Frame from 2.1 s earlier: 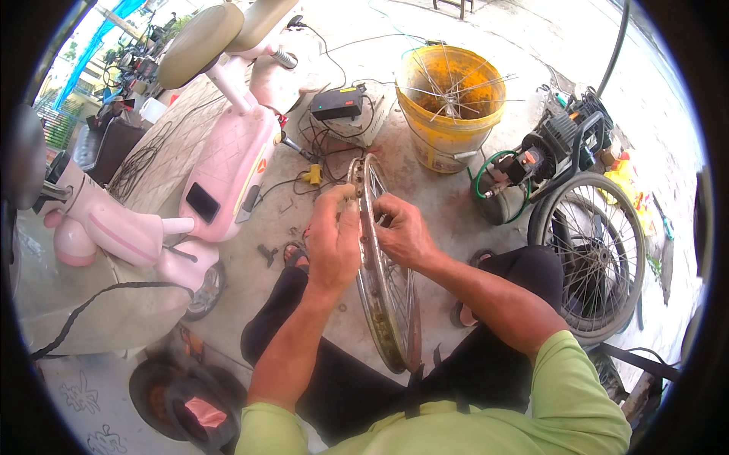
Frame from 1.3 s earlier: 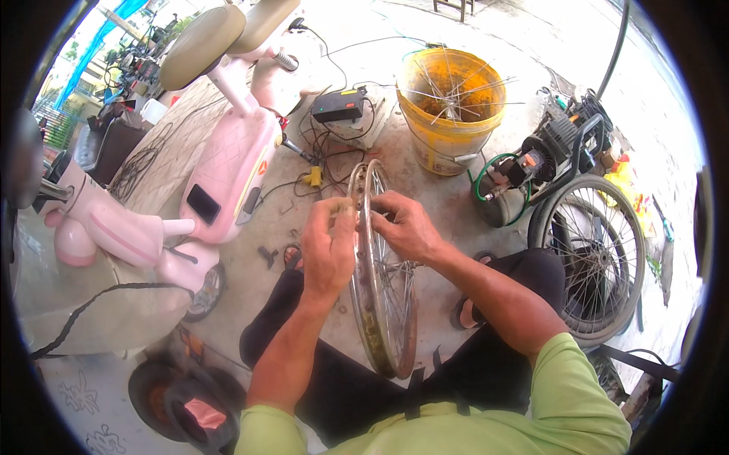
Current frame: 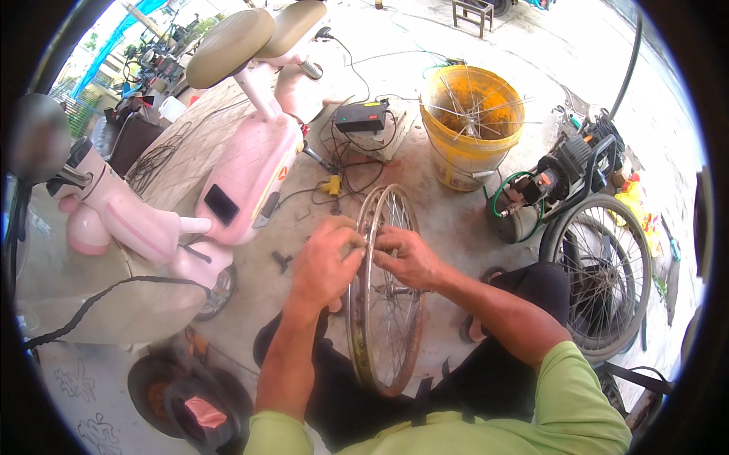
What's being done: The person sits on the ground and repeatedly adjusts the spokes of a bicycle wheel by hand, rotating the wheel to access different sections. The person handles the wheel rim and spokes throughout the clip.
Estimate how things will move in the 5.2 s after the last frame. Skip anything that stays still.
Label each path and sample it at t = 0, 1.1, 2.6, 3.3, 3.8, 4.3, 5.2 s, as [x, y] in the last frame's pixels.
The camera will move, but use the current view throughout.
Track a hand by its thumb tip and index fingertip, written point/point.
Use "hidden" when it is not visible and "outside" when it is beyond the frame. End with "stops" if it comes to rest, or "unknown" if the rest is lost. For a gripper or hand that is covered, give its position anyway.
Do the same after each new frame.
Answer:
bare metal spoked wheel: [385, 291] [394, 291] [400, 290] stops
left hand: [357, 253]/[358, 243] [365, 256]/[366, 248] stops
right hand: [369, 258]/[368, 253] [374, 263]/[371, 256] [380, 261]/[379, 257] stops

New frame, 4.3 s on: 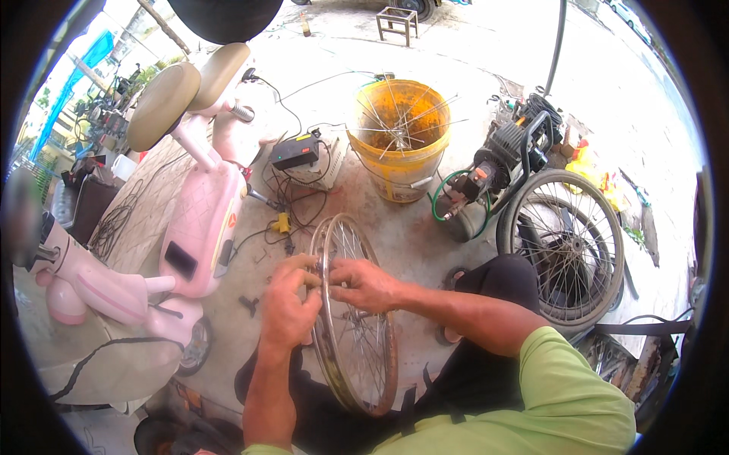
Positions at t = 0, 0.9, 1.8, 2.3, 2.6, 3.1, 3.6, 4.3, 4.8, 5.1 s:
left hand: [316, 291]/[315, 284] [312, 290]/[311, 283] [317, 289]/[314, 283] [315, 290]/[314, 283] [319, 291]/[317, 285] [319, 283]/[319, 272] [310, 270]/[307, 261] [317, 277]/[317, 264] [317, 276]/[318, 264] [311, 272]/[312, 261]
right hand: [328, 296]/[323, 289] [328, 294]/[324, 287] [331, 292]/[329, 284] [330, 292]/[327, 284] [331, 294]/[325, 284] [334, 270]/[331, 260] [325, 276]/[322, 271] [326, 281]/[321, 272] stops

